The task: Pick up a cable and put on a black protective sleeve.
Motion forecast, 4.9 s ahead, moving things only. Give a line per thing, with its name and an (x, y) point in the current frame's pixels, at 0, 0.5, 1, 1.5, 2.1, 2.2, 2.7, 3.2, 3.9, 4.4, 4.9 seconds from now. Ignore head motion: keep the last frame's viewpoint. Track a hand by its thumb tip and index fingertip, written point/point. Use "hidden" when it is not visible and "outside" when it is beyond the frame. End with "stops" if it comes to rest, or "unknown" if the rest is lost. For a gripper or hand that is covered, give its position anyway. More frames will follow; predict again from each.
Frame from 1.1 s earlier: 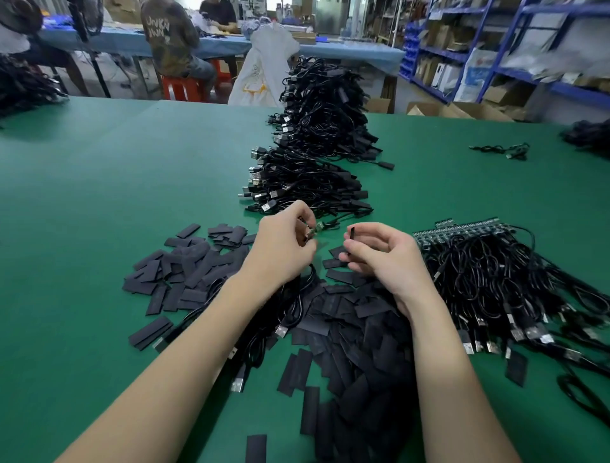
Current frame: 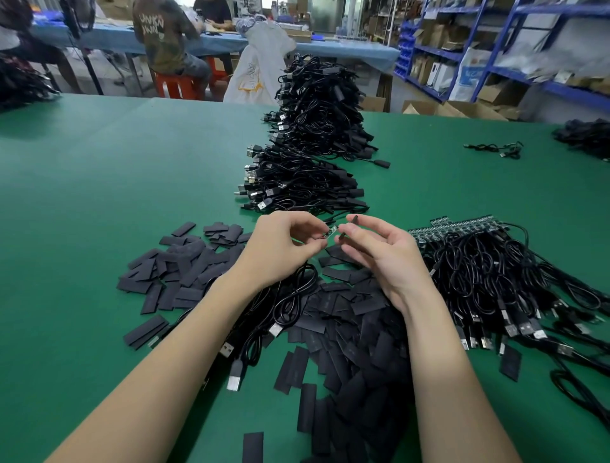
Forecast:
coiled black USB cable: (295, 290) (295, 292) (295, 293) (298, 293) (303, 285) (304, 284) (301, 287) (303, 285) (313, 277) (311, 279) (319, 266)
black protective sleeve: (349, 222) (354, 220) (350, 223) (351, 228) (353, 225) (353, 224) (350, 225) (344, 225) (354, 220) (350, 221) (362, 218)
left hand: (322, 242)/(326, 234) (327, 245)/(331, 236) (328, 245)/(331, 236) (332, 248)/(331, 236) (337, 241)/(327, 238) (337, 244)/(328, 238) (331, 244)/(328, 238) (331, 242)/(326, 237) (332, 240)/(328, 241) (330, 237)/(328, 240) (333, 249)/(329, 255)
right hand: (345, 227)/(346, 219) (352, 220)/(353, 214) (348, 225)/(349, 219) (351, 228)/(350, 225) (351, 226)/(353, 223) (353, 224)/(353, 222) (349, 225)/(348, 224) (343, 226)/(338, 226) (351, 221)/(357, 210) (347, 222)/(353, 210) (360, 218)/(366, 210)

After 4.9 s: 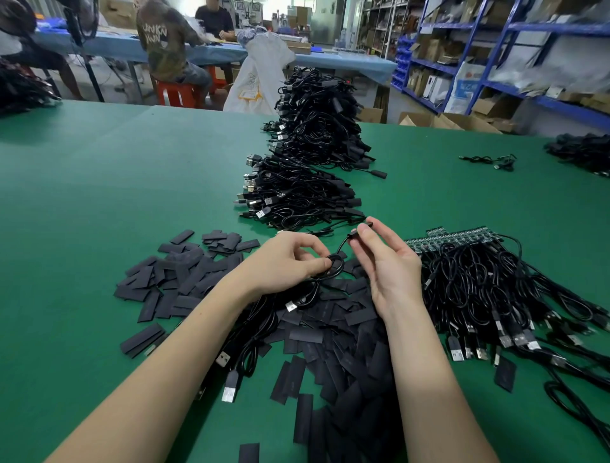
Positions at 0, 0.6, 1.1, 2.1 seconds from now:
coiled black USB cable: (317, 276) (310, 261) (313, 259) hidden
left hand: (332, 260)/(327, 265) (326, 239)/(332, 246) (326, 244)/(337, 246) (335, 232)/(319, 210)
right hand: (358, 229)/(364, 221) (368, 227)/(373, 220) (360, 224)/(366, 216) (370, 226)/(364, 221)

